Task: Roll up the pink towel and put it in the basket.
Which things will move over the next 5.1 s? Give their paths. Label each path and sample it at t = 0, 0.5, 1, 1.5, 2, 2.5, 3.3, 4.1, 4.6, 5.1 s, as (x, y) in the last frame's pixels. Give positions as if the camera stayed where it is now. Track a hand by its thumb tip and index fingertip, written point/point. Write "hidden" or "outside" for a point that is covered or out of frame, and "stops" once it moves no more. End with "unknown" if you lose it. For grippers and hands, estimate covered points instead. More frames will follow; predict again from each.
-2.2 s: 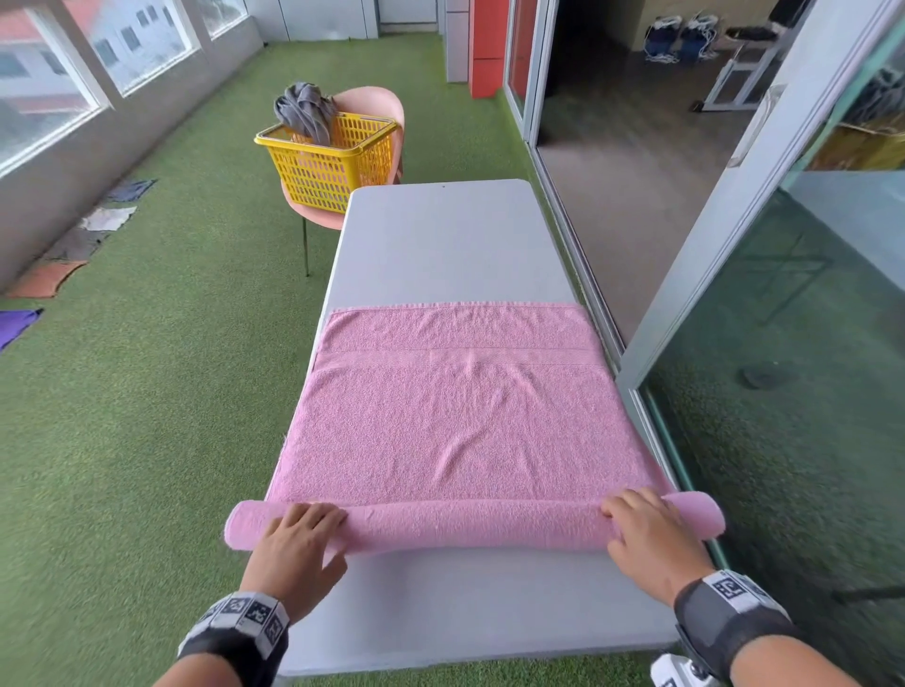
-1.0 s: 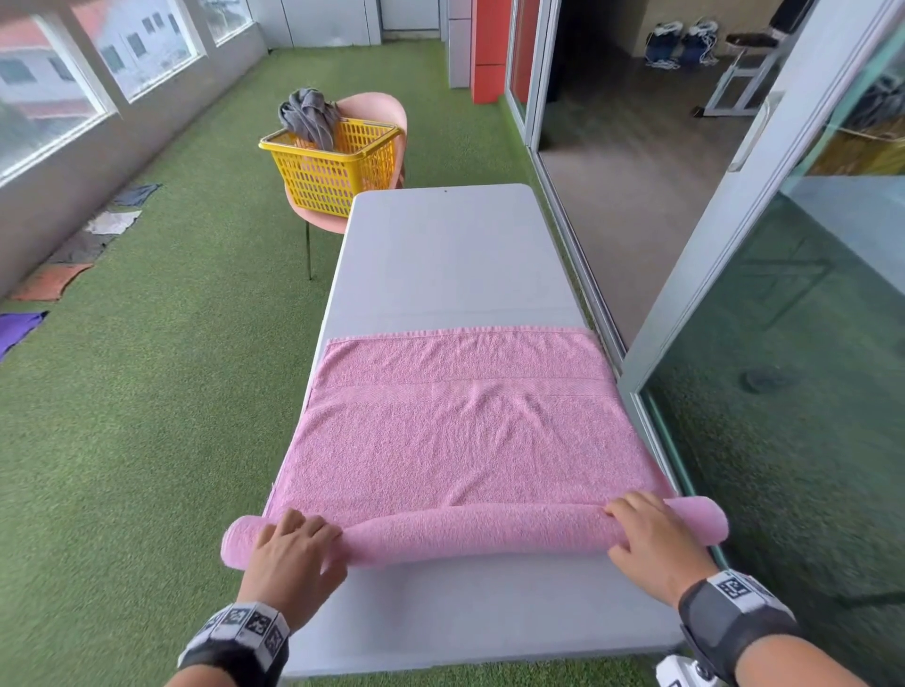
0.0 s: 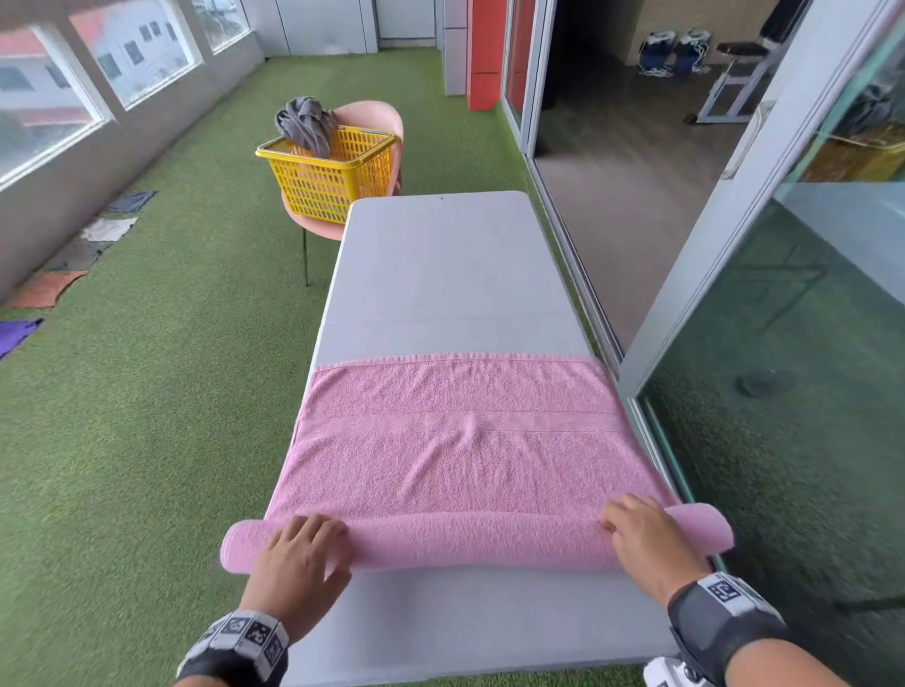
pink towel: (472, 467) (468, 482) (472, 487) (470, 482) (473, 500) (474, 490) (475, 513) (468, 510) (476, 527) (472, 519)
left hand: (343, 577)/(341, 546) (340, 586)/(321, 591) (344, 559)/(339, 547) (344, 594)/(342, 564) (346, 559)/(328, 567) (352, 584)/(352, 540) (351, 561)/(342, 552) (354, 570)/(339, 571) (346, 534)/(347, 534) (358, 587)/(351, 537)
right hand: (616, 532)/(605, 535) (617, 551)/(608, 544) (612, 539)/(617, 547) (620, 553)/(598, 522) (608, 542)/(612, 554) (615, 524)/(615, 526) (609, 528)/(613, 542) (613, 538)/(589, 500) (600, 519)/(608, 532) (610, 540)/(594, 520)

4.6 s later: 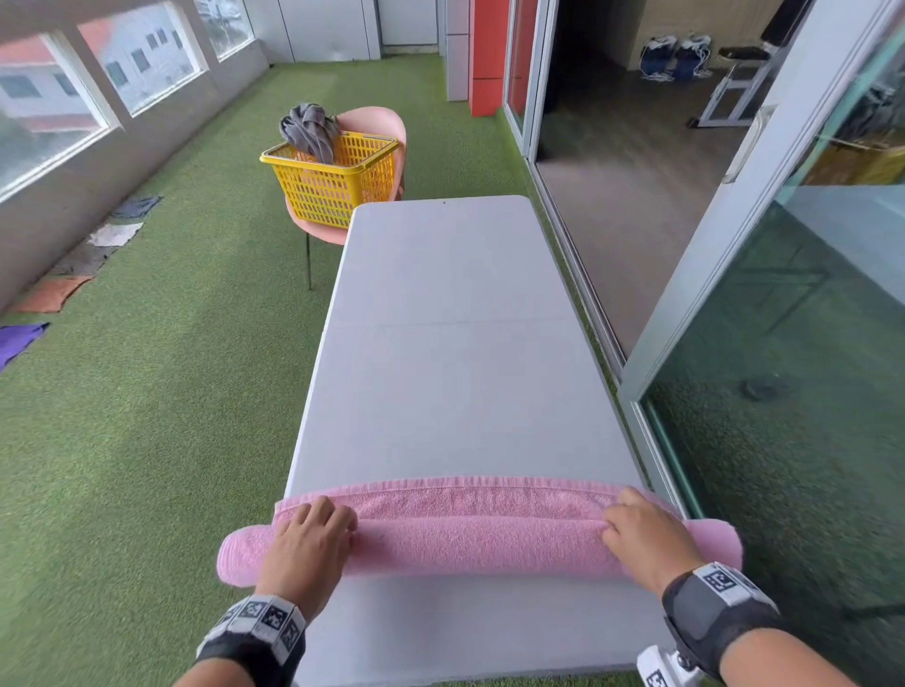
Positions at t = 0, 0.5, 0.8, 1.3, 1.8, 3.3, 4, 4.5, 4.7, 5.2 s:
pink towel: (478, 531) (474, 523) (474, 533) (471, 525) (470, 489) (418, 573) outside outside outside (118, 287)
left hand: (349, 538)/(350, 537) (360, 591)/(354, 541) (361, 577)/(345, 572) (342, 522)/(340, 518) (346, 518)/(347, 479) (372, 644)/(366, 539) outside outside outside (83, 304)/(96, 259)
right hand: (603, 524)/(611, 537) (613, 545)/(597, 524) (609, 548)/(599, 526) (617, 505)/(609, 498) (613, 520)/(612, 498) (465, 599)/(430, 521) outside outside (24, 430)/(8, 383) (139, 293)/(141, 260)

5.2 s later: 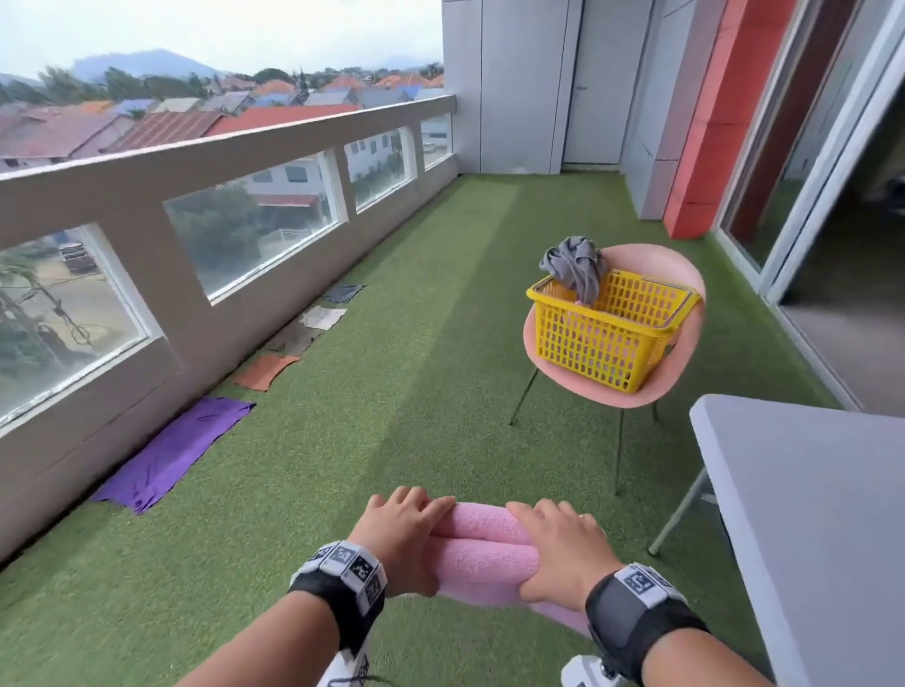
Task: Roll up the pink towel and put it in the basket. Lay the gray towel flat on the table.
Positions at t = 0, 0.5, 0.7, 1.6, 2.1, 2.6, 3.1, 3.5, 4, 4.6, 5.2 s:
pink towel: (481, 551) (532, 369) (568, 331) (619, 273) (624, 289) (625, 294) (618, 258) (618, 258) (618, 258) hidden hidden
gray towel: (574, 265) (574, 265) (574, 265) (574, 265) (574, 265) (574, 265) (579, 260) (578, 274) (588, 241) (584, 154) (595, 148)
left hand: (438, 583)/(456, 493) (503, 397)/(523, 356) (539, 357)/(556, 325) (596, 283)/(613, 275) (607, 297)/(613, 290) (600, 302)/(605, 300) (594, 253)/(594, 255) (588, 238)/(594, 230) (587, 208)/(584, 206) (576, 89)/(569, 94) (550, 64)/(554, 65)
right hand: (522, 585)/(509, 500) (556, 408)/(560, 369) (587, 368)/(590, 337) (626, 302)/(636, 291) (629, 317)/(638, 307) (643, 315)/(641, 311) (610, 267)/(611, 268) (590, 243)/(594, 246) (611, 183)/(609, 183) (650, 83)/(642, 88) (639, 87)/(649, 80)

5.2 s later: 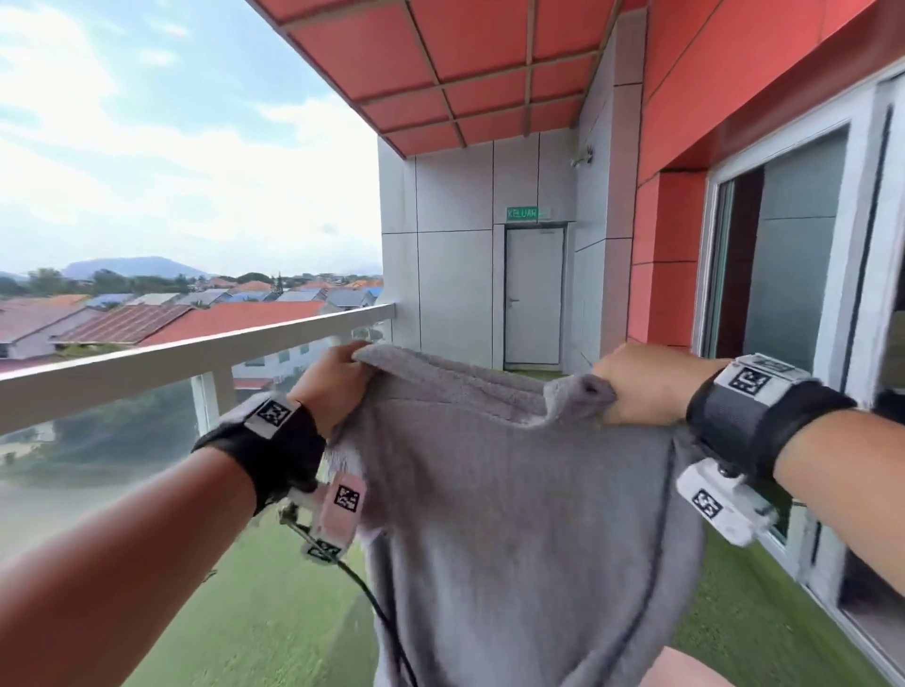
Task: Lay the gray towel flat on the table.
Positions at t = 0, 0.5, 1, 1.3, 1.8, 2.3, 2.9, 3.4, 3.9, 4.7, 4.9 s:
gray towel: (516, 517) (453, 454) (444, 444) (439, 420) (440, 451) (452, 443) (446, 448) (435, 462) (329, 587) outside outside
left hand: (381, 362)/(393, 362) (304, 301)/(312, 311) (340, 322)/(305, 312) (306, 275)/(313, 289) (353, 335)/(331, 327) (363, 349)/(358, 314) (363, 340)/(371, 340) (332, 327)/(326, 333) (225, 470)/(218, 395) outside outside
right hand: (600, 418)/(621, 406) (544, 294)/(527, 286) (606, 270)/(594, 282) (546, 265)/(537, 244) (603, 280)/(595, 291) (549, 359)/(566, 331) (551, 323)/(550, 315) (540, 343)/(549, 350) (440, 465)/(467, 437) outside outside

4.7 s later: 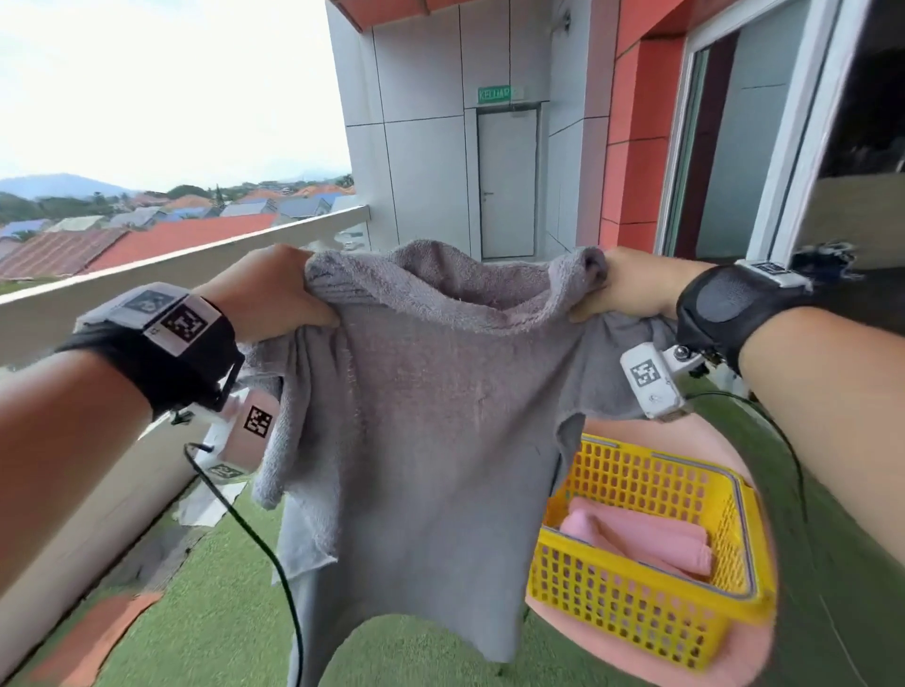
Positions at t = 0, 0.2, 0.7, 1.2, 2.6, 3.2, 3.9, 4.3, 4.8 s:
gray towel: (431, 439) (508, 474) (858, 587) outside outside outside hidden hidden hidden
left hand: (336, 322)/(334, 298) (427, 348)/(437, 321) (742, 436)/(753, 411) outside outside outside unknown
right hand: (564, 328)/(577, 311) (678, 355)/(693, 343) outside outside outside unknown

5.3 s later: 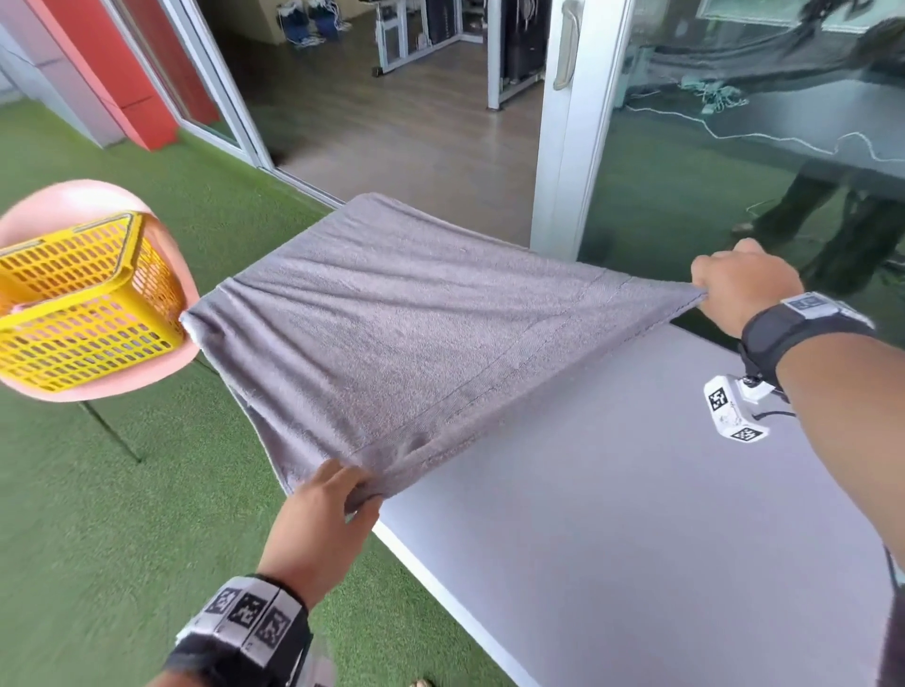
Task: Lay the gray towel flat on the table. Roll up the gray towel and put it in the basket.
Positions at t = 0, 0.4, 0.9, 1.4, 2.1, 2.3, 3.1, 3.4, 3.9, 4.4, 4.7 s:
gray towel: (417, 340) (479, 364) (510, 396) (585, 409) (633, 437) (654, 432) (656, 433) (651, 430) (666, 437) (665, 425) (649, 421)
left hand: (380, 500)/(375, 497) (493, 593)/(485, 593) (557, 677)/(564, 662) outside outside outside outside outside outside outside outside
right hand: (728, 298)/(713, 294) (790, 326)/(774, 323) (824, 377)/(829, 381) (865, 396)/(858, 402) (902, 426)/outside (904, 429)/outside outside/(872, 443) outside/(902, 438) outside (898, 406)/outside (873, 405)/(865, 400)

